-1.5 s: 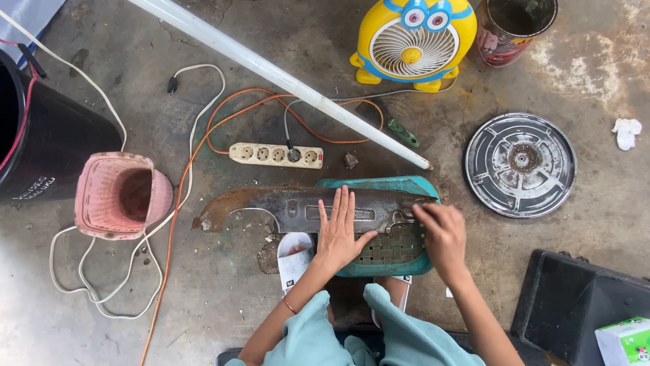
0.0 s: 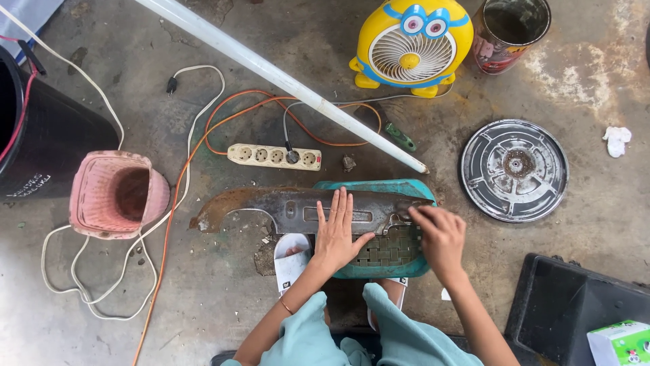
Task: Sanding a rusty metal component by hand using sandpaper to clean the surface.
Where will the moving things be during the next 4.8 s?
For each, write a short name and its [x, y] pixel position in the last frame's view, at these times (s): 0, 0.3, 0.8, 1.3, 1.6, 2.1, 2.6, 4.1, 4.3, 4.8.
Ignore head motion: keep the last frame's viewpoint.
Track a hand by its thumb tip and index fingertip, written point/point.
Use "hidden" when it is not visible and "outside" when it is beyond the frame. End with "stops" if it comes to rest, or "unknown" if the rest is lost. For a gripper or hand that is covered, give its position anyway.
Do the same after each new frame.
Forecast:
small dark piece of sandpaper: [415, 207] [394, 222] [410, 210] [417, 208] [421, 205] [400, 218] [401, 217] [393, 222] [415, 204] [395, 219]
right hand: [429, 223]/[411, 211] [406, 237]/[389, 228] [424, 223]/[407, 211] [429, 225]/[413, 212] [433, 222]/[416, 209] [415, 231]/[397, 220] [416, 233]/[397, 220] [408, 237]/[389, 227] [425, 223]/[410, 209] [410, 233]/[390, 223]

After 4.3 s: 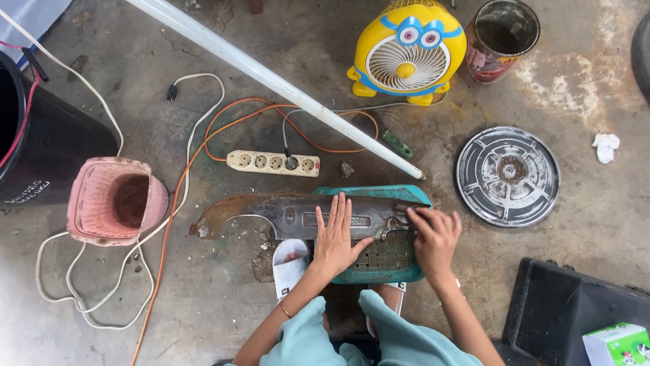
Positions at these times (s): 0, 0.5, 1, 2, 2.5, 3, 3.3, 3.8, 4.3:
small dark piece of sandpaper: [413, 208] [394, 224] [396, 220] [412, 207] [405, 212] [391, 223] [411, 207] [398, 218] [390, 226]
right hand: [423, 227]/[409, 213] [408, 238]/[388, 227] [413, 236]/[394, 223] [422, 225]/[407, 210] [419, 227]/[402, 215] [405, 238]/[386, 227] [423, 225]/[407, 210] [410, 231]/[394, 220] [403, 242]/[385, 230]

